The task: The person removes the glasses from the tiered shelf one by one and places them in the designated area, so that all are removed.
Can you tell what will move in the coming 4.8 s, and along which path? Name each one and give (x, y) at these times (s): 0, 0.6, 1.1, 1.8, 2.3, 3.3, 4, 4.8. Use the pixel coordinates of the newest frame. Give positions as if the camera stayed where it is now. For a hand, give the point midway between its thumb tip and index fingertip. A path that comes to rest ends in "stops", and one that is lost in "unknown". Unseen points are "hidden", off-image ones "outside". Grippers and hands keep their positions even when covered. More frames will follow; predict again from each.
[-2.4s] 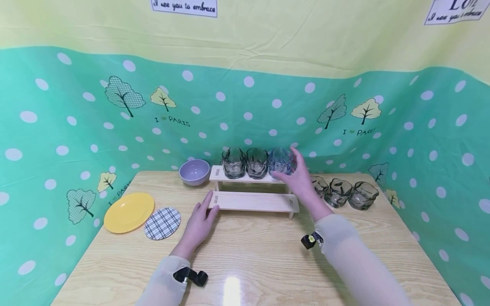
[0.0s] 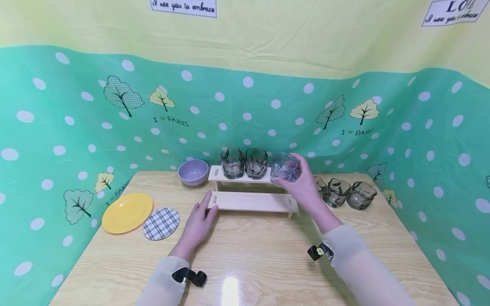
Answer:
blue faceted glass: (285, 169) (292, 177) (300, 185) (316, 195) (322, 205) (322, 212) stops
right hand: (281, 166) (288, 174) (297, 183) (314, 194) (321, 204) (318, 212) stops

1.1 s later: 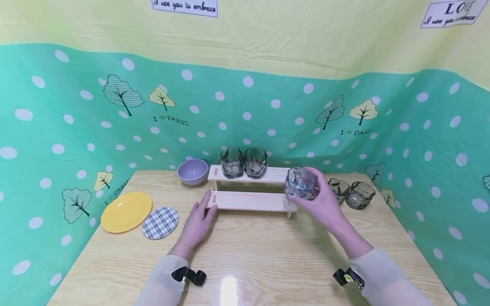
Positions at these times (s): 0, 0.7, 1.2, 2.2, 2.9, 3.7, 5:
blue faceted glass: (300, 184) (317, 195) (323, 205) (323, 211) (320, 211) (320, 211) (323, 208)
right hand: (297, 182) (314, 193) (320, 203) (317, 211) (315, 212) (315, 211) (297, 178)

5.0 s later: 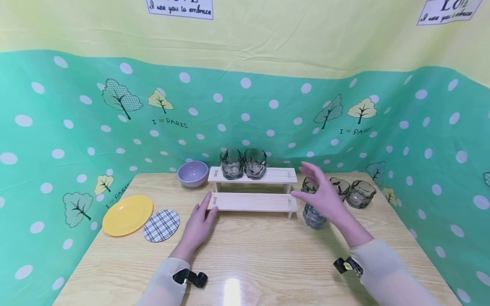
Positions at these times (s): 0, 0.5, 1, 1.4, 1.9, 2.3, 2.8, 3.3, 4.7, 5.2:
smoky gray faceted glass: (256, 164) (256, 164) (256, 164) (256, 164) (256, 164) (256, 163) (256, 163) (256, 163) (261, 166) (272, 167)
right hand: (296, 178) (277, 170) (265, 166) (260, 162) (256, 159) (255, 159) (254, 160) (254, 160) (258, 164) (270, 165)

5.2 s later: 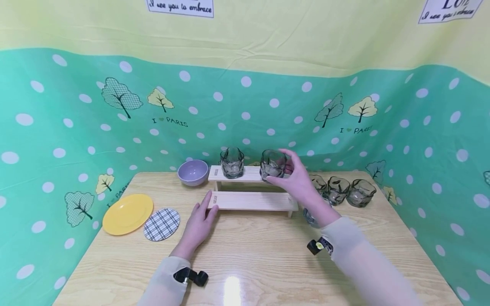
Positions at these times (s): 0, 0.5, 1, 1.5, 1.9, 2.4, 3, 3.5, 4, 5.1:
smoky gray faceted glass: (273, 166) (286, 170) (301, 175) (323, 180) (344, 186) (356, 191) (354, 202) (348, 209) stops
right hand: (270, 164) (285, 168) (301, 173) (323, 177) (344, 183) (358, 188) (354, 201) (346, 208) (343, 211) (342, 209)

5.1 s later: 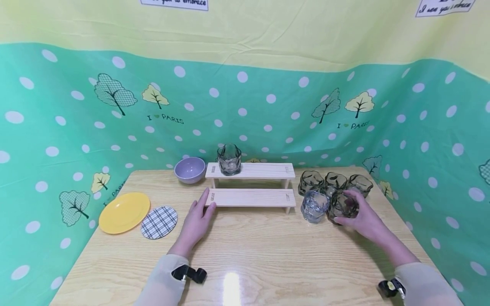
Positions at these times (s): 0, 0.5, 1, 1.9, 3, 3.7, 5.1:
right hand: (340, 205) (333, 192) (306, 174) (264, 163) (240, 157) (229, 156) (226, 155)

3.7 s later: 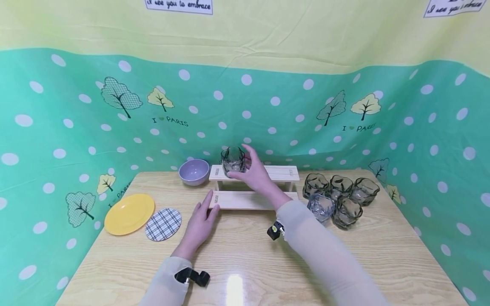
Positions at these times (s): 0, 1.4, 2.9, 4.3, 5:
smoky gray faceted glass: (234, 162) (234, 162) (237, 164) (266, 180) (300, 185)
right hand: (232, 158) (230, 157) (232, 159) (263, 179) (299, 181)

